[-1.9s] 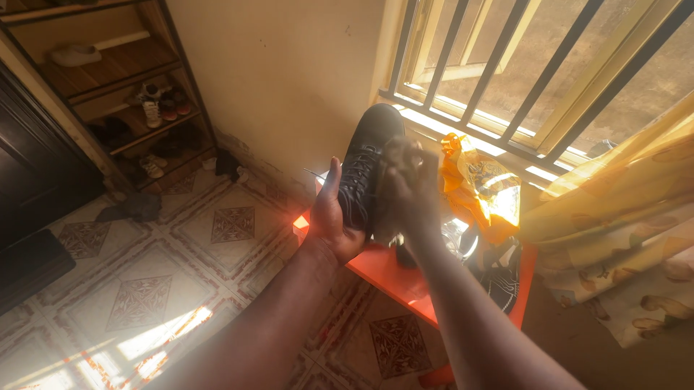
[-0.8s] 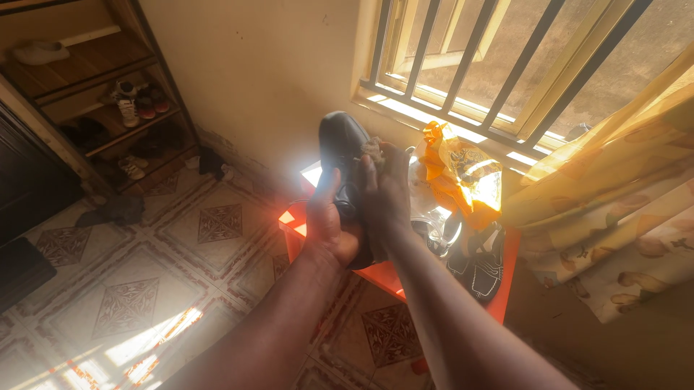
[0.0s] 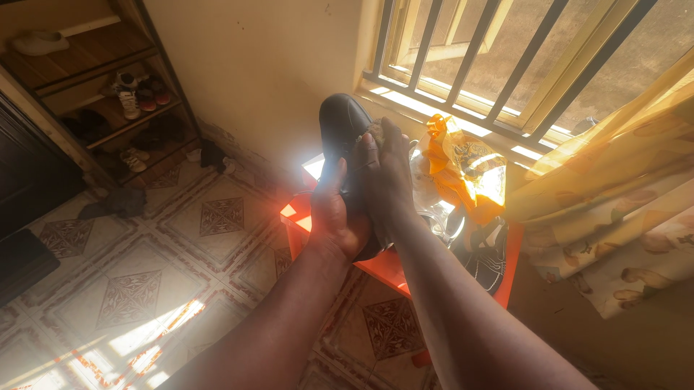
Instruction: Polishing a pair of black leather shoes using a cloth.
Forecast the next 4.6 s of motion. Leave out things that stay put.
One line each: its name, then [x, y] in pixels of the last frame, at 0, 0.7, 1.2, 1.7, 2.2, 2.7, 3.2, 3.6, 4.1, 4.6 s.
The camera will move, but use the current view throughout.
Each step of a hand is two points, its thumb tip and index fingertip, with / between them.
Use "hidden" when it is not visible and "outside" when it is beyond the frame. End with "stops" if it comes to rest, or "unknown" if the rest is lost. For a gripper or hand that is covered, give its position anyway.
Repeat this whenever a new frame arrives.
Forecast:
black leather lace-up shoe: [343, 152] [350, 131] [408, 154] [425, 159] [404, 148] [268, 147] [112, 115] [22, 81] outside outside
olive patterned polishing cloth: [376, 139] [397, 213] [407, 268] [445, 288] [451, 281] hidden hidden hidden hidden hidden
left hand: [338, 158]/[361, 145] [338, 148]/[347, 131] [381, 147]/[403, 137] [407, 156]/[420, 145] [382, 148]/[388, 142] [232, 130]/[254, 140] [73, 86]/[80, 106] outside outside outside
right hand: [367, 139]/[387, 119] [405, 207]/[388, 202] [435, 237]/[423, 235] [477, 248]/[474, 247] [451, 120]/[441, 118] [300, 110]/[313, 92] [143, 81]/[157, 66] [52, 37]/[70, 30] outside outside

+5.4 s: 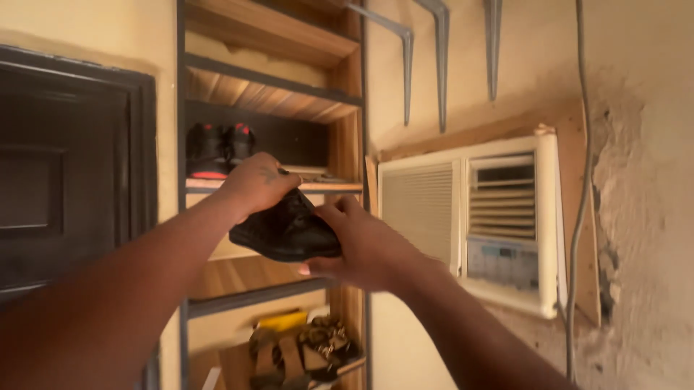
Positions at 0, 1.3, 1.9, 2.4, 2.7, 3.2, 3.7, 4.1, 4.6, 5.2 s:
black leather lace-up shoe: [285, 231] [312, 140] [302, 141] [297, 164] [292, 167] [297, 172] [298, 172] [296, 169] [298, 169] [300, 173]
left hand: [301, 180]/[281, 182] [326, 112]/[311, 116] [292, 151]/[289, 138] [289, 178]/[287, 170] [288, 180]/[286, 176] [305, 178]/[293, 180] [303, 179]/[290, 182] [306, 177]/[294, 180] [309, 179]/[297, 179] [298, 186]/[286, 174]
right hand: [305, 273]/[315, 216] [330, 154]/[326, 134] [303, 162]/[310, 143] [293, 182]/[301, 166] [295, 188]/[299, 169] [300, 188]/[303, 176] [298, 186]/[303, 175] [300, 185]/[305, 173] [303, 189]/[309, 177] [305, 188]/[309, 176]

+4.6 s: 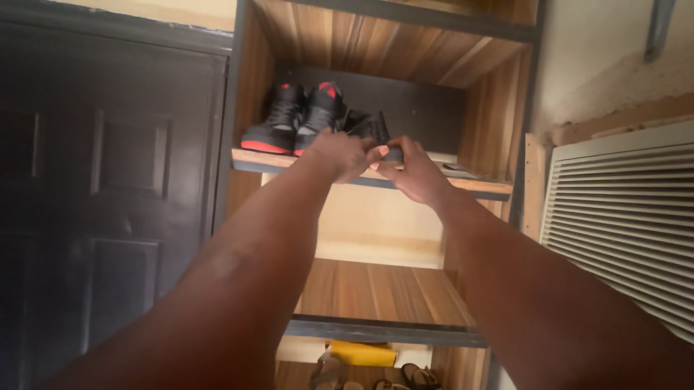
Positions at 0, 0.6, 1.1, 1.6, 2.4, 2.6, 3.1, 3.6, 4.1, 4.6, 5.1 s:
black and red high-top sneaker: [275, 122] [275, 122] [275, 122] [275, 122] [275, 122] [275, 122] [275, 122] [275, 122] [275, 122] [280, 106] [279, 123]
left hand: [384, 152]/[370, 151] [364, 163]/[352, 140] [323, 169]/[314, 138] [324, 166]/[321, 135] [322, 162]/[323, 130] [324, 161]/[325, 131] [324, 162]/[329, 130] [320, 160]/[328, 133] [322, 159]/[329, 131] [298, 161]/[303, 128] [259, 152]/[267, 125]
right hand: [373, 170]/[392, 149] [376, 168]/[393, 147] [376, 167]/[388, 143] [382, 165]/[389, 143] [365, 165]/[392, 141] [365, 162]/[390, 143] [380, 165]/[394, 142] [376, 162]/[387, 144] [376, 161]/[389, 145] [367, 169]/[382, 149] [311, 158]/[328, 127]

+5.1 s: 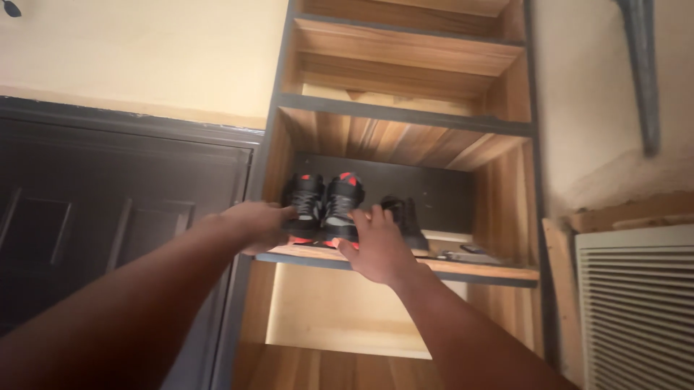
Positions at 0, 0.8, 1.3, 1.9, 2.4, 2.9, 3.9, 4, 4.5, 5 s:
black and red high-top sneaker: [304, 208] [298, 206] [303, 204] [299, 194] [299, 194] [299, 194] hidden hidden hidden hidden
black and red high-top sneaker: [342, 207] [334, 208] [337, 205] [330, 198] [330, 198] [330, 198] hidden hidden hidden hidden
left hand: [287, 242]/[294, 213] [282, 237]/[294, 215] [278, 235]/[297, 215] [258, 237]/[279, 221] [247, 251]/[258, 235] [225, 247]/[254, 231] unknown
right hand: [339, 245]/[354, 211] [318, 248]/[334, 219] [320, 247]/[336, 212] [313, 257]/[326, 215] [263, 274]/[285, 224] [211, 328]/[266, 240] unknown

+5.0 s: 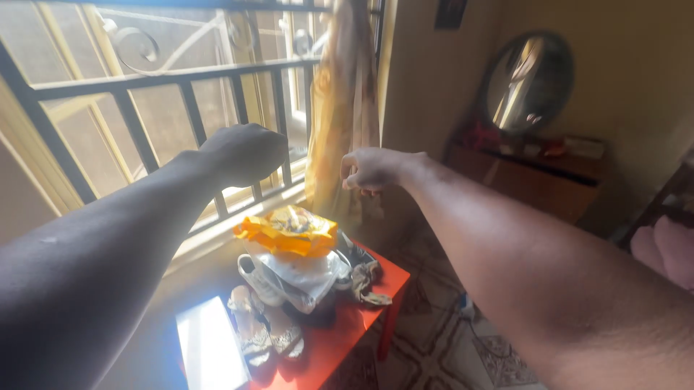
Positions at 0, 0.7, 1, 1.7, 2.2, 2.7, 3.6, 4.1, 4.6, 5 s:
black leather lace-up shoe: [320, 313] [320, 313] [320, 313] [320, 313] [320, 313] [320, 313] [319, 305] [314, 275] [336, 284] [328, 263]
olive patterned polishing cloth: [367, 284] [367, 284] [367, 284] [363, 279] [363, 317] [356, 332] [344, 330] [344, 306] [374, 276] [363, 257]
white translucent plastic bag: [300, 276] [300, 276] [300, 276] [300, 276] [300, 276] [300, 276] [294, 258] [269, 240] [298, 295] [298, 295]
left hand: [268, 159]/[273, 164] [326, 236]/[322, 237] [336, 244]/[330, 245] [319, 237]/[315, 238] [309, 237]/[306, 237] [314, 268]/[309, 273] [317, 289]/[318, 262] [295, 261]/[280, 248] [312, 283]/[304, 288] [309, 251]/[302, 271]
right hand: [345, 189]/[345, 183] [359, 245]/[357, 238] [363, 261]/[360, 255] [359, 306]/[356, 295] [348, 290]/[346, 284] [339, 303]/[339, 304] [311, 310]/[310, 300] [319, 278]/[329, 271] [342, 252]/[341, 238] [328, 225]/[327, 214]

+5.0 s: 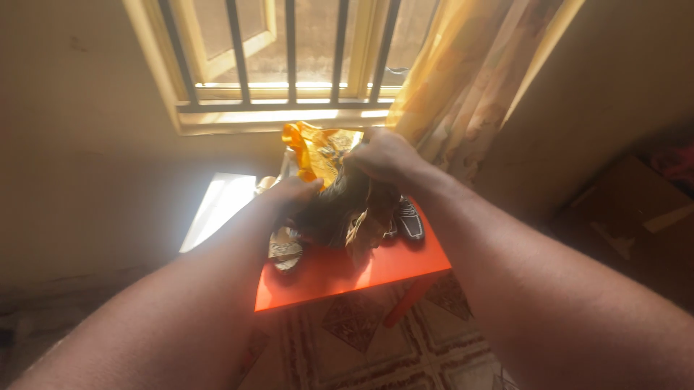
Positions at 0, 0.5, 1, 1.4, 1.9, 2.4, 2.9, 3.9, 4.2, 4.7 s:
black leather lace-up shoe: [334, 206] [309, 180] [300, 162] [337, 127] [320, 53] [304, 25] [317, 49] [378, 70] [387, 99] [451, 124]
olive patterned polishing cloth: [371, 220] [358, 204] [356, 206] [376, 192] [386, 117] [323, 62] [307, 35] [335, 64] [366, 108] [377, 140]
left hand: [324, 183]/[313, 200] [282, 154]/[287, 179] [248, 148]/[269, 163] [284, 137]/[320, 146] [297, 93]/[314, 89] [266, 50]/[299, 49] [257, 66]/[267, 67] [291, 80]/[307, 77] [282, 91]/[305, 85] [322, 141]/[328, 134]
right hand: [346, 163]/[358, 151] [329, 139]/[337, 127] [344, 135]/[337, 116] [360, 112]/[363, 95] [395, 56]/[396, 48] outside [318, 105]/[272, 64] [329, 112]/[312, 75] [326, 66]/[320, 73] [334, 128]/[327, 122]

